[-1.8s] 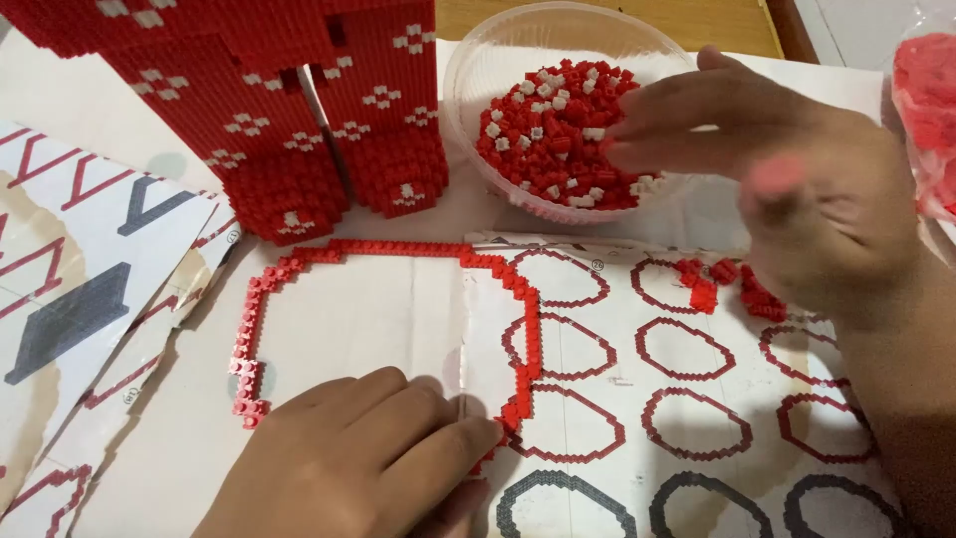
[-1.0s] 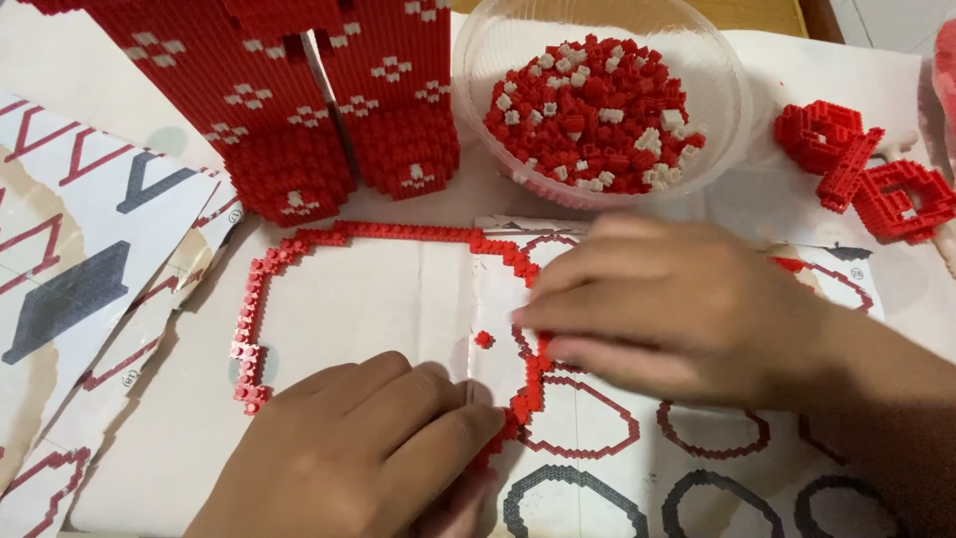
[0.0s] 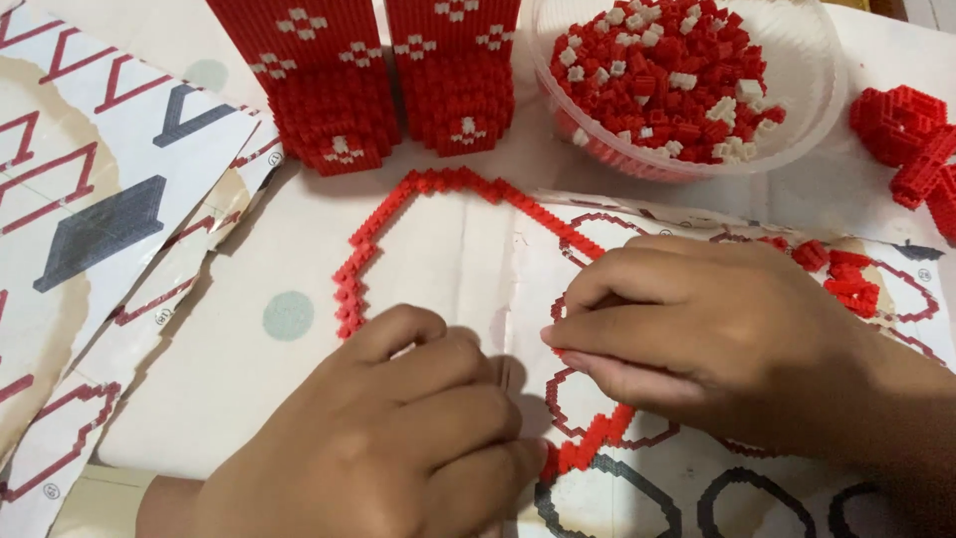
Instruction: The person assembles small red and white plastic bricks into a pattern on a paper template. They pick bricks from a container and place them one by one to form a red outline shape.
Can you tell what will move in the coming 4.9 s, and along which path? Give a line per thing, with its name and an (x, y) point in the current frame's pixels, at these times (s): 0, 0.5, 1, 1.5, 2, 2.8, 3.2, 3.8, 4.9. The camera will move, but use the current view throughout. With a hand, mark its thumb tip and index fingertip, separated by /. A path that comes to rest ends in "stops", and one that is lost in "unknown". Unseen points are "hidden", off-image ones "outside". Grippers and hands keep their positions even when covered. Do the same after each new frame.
red brick outline ring: (485, 329) (479, 323) (481, 322) (483, 322) (485, 322) (485, 321) (487, 321) (486, 320) (461, 313)
small red brick: (556, 351) (559, 415) (553, 441) (556, 449) (553, 451) (551, 447) (551, 449) (555, 448) hidden
left hand: (543, 440)/(518, 450) (525, 443)/(513, 428) (529, 444)/(508, 432) (527, 447)/(508, 439) (529, 450)/(511, 435) (530, 442)/(502, 438) (532, 449)/(497, 437) (539, 450)/(516, 455) (542, 437)/(543, 414)
right hand: (576, 351)/(563, 339) (574, 422)/(559, 403) (559, 453)/(562, 442) (565, 446)/(567, 446) (567, 423)/(562, 452) (605, 426)/(625, 470) (577, 465)/(630, 463) (574, 437)/(619, 467) (647, 303)/(644, 299)

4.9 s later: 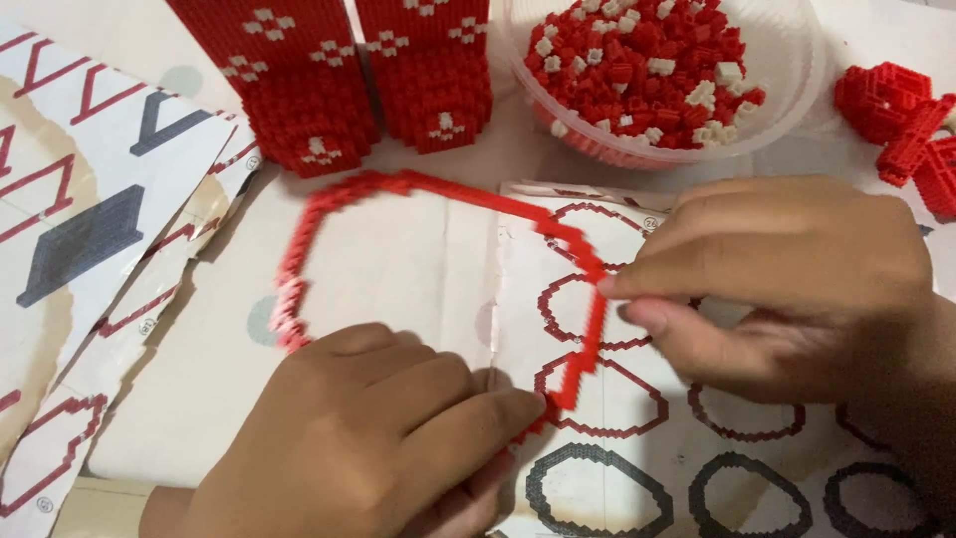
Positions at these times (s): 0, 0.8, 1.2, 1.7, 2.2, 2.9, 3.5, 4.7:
red brick outline ring: (438, 311) (423, 289) (426, 290) stops
left hand: (521, 430)/(521, 408) (535, 398)/(506, 382) (536, 400)/(528, 367) (537, 392)/(493, 410) (542, 401)/(496, 405) (533, 397)/(498, 405) (539, 408)/(513, 407) (540, 422)/(512, 410)
right hand: (620, 293)/(618, 289) (623, 269)/(591, 252) (622, 277)/(597, 253) (629, 275)/(625, 261) (779, 104)/(765, 116) (690, 123)/(701, 139) outside/(898, 37) (833, 255)/(852, 257)

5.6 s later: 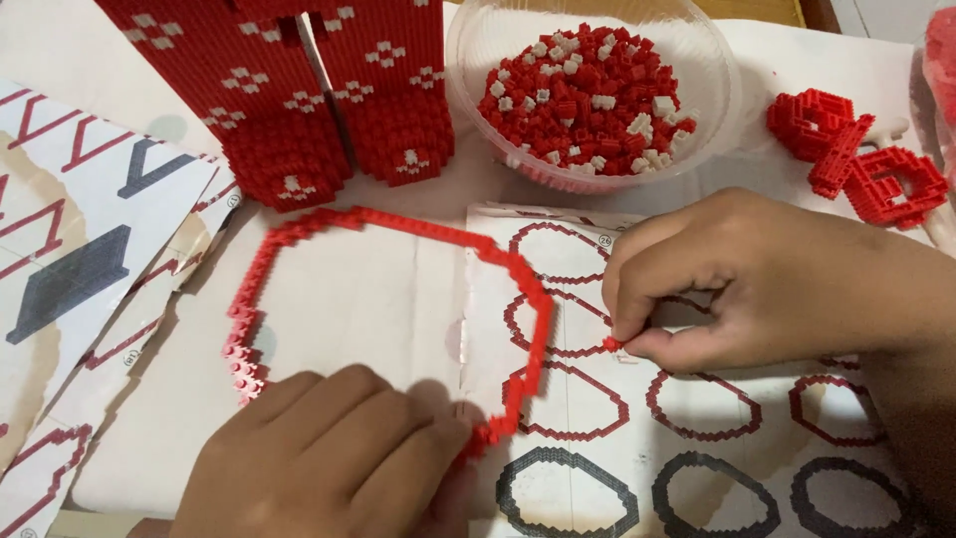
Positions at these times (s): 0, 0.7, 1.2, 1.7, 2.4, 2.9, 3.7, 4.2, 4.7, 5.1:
red brick outline ring: (388, 336) (400, 340) (396, 334) (397, 334) (400, 333) (400, 334) (405, 332) (409, 332) (401, 341) (406, 342)
small red brick: (611, 344) (551, 392) (501, 420) (506, 422) (510, 421) (507, 421) (515, 424) (514, 429) hidden hidden
left hand: (471, 422)/(454, 415) (493, 448)/(450, 433) (478, 455)/(474, 427) (477, 453)/(469, 425) (481, 452)/(469, 425) (479, 448)/(466, 427) (478, 451)/(463, 426) (474, 453)/(470, 422) (481, 458)/(465, 430) (474, 476)/(454, 449)
right hand: (640, 347)/(635, 347) (569, 407)/(540, 386) (505, 413)/(504, 407) (518, 417)/(514, 418) (531, 432)/(514, 420) (525, 436)/(511, 422) (551, 454)/(564, 436) (554, 411)/(561, 416) (489, 436)/(534, 446) (654, 413)/(614, 375)

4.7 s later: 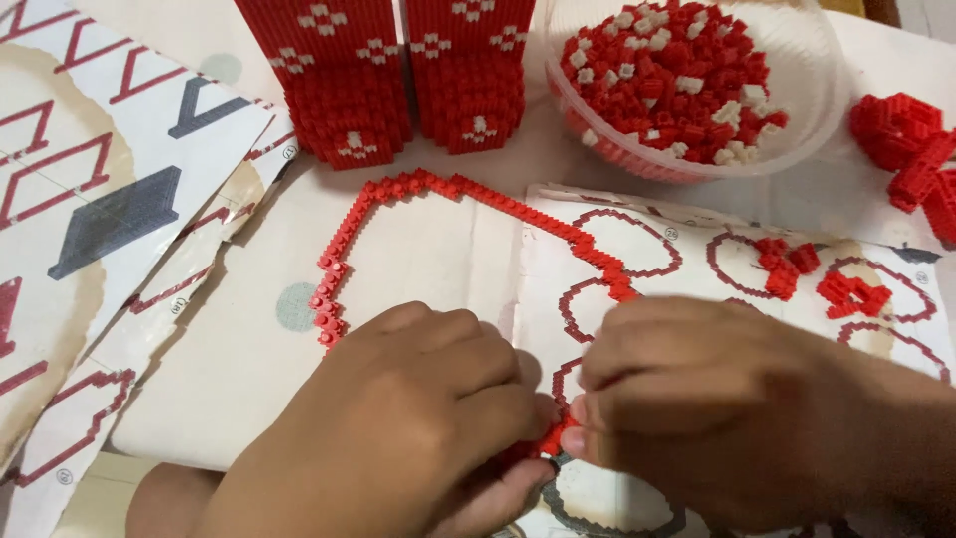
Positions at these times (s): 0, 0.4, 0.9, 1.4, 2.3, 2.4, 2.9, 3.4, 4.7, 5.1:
red brick outline ring: (475, 317) (474, 319) (467, 363) (466, 345) (466, 350) (465, 349) (467, 336) (466, 329) stops
small white plastic hammer: hidden outside outside outside outside outside outside (688, 428) (647, 440) (721, 413)
red brick bow assembly: (917, 164) (917, 164) (917, 164) (917, 164) (917, 164) (917, 164) outside (937, 167) stops
left hand: (554, 451)/(533, 419) (538, 469)/(518, 438) (462, 500)/(466, 451) (495, 444)/(457, 434) (524, 487)/(487, 424) (517, 482)/(480, 426) (518, 466)/(486, 420) (524, 464)/(493, 447) (524, 468)/(487, 449) (523, 467)/(493, 441)
right hand: (570, 430)/(616, 445) (740, 421)/(698, 376) (889, 453)/(870, 406) outside outside outside outside (745, 502)/(734, 513) (721, 522)/(696, 514) outside/(728, 495)

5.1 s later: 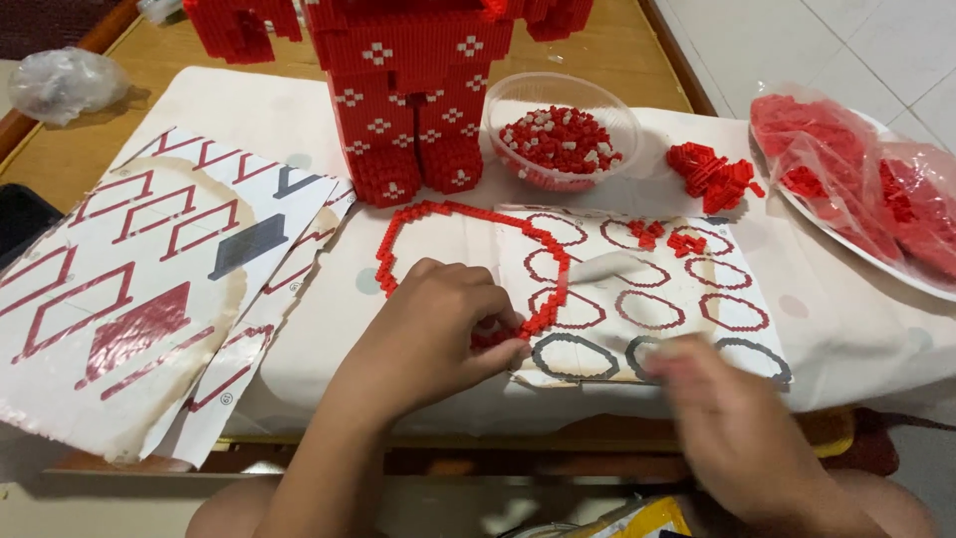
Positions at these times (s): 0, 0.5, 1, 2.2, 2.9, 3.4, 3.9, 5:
small white plastic hammer: (620, 296) (588, 340) (591, 331) (766, 229) (732, 211) stops
left hand: (520, 352)/(500, 341) (520, 349)/(502, 344) (520, 350)/(494, 345) (519, 346)/(494, 330) (532, 338)/(505, 314) (536, 307)/(513, 300) (532, 328)/(508, 311) (532, 322)/(508, 318)
right hand: (675, 374)/(648, 368) (636, 389)/(648, 408) (665, 372)/(644, 375) (752, 240)/(771, 245) (551, 314)/(554, 298) (567, 234)/(552, 243) (557, 237)/(542, 243) (560, 217)/(543, 218)

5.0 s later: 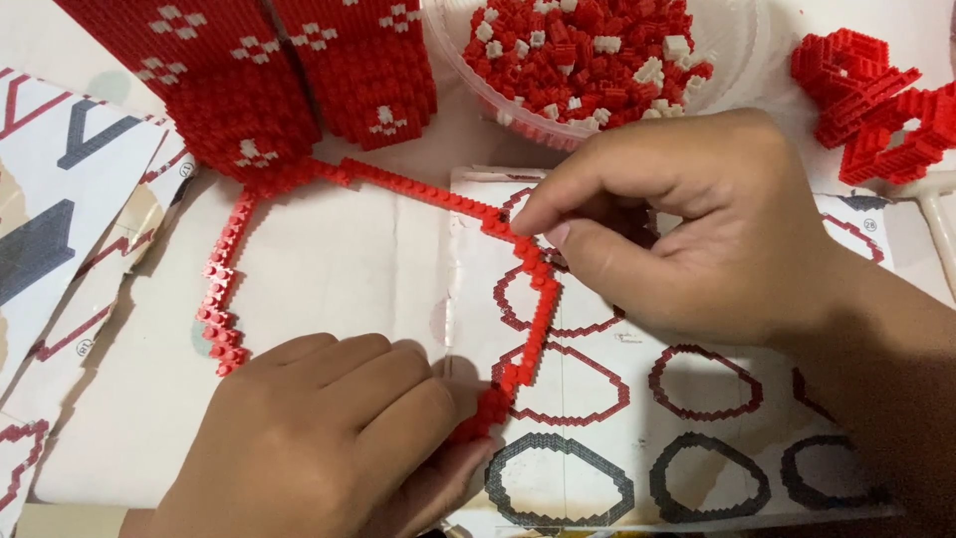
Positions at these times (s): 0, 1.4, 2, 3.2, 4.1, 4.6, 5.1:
left hand: (489, 416)/(448, 408) (484, 416)/(446, 400) (481, 387)/(444, 393) (474, 437)/(460, 394) (481, 425)/(464, 409) (482, 422)/(461, 408) (482, 422)/(475, 385)
right hand: (561, 217)/(525, 220) (571, 284)/(560, 307) (620, 242)/(559, 307) (544, 313)/(514, 332) (713, 125)/(555, 299) (778, 193)/(641, 313) unknown

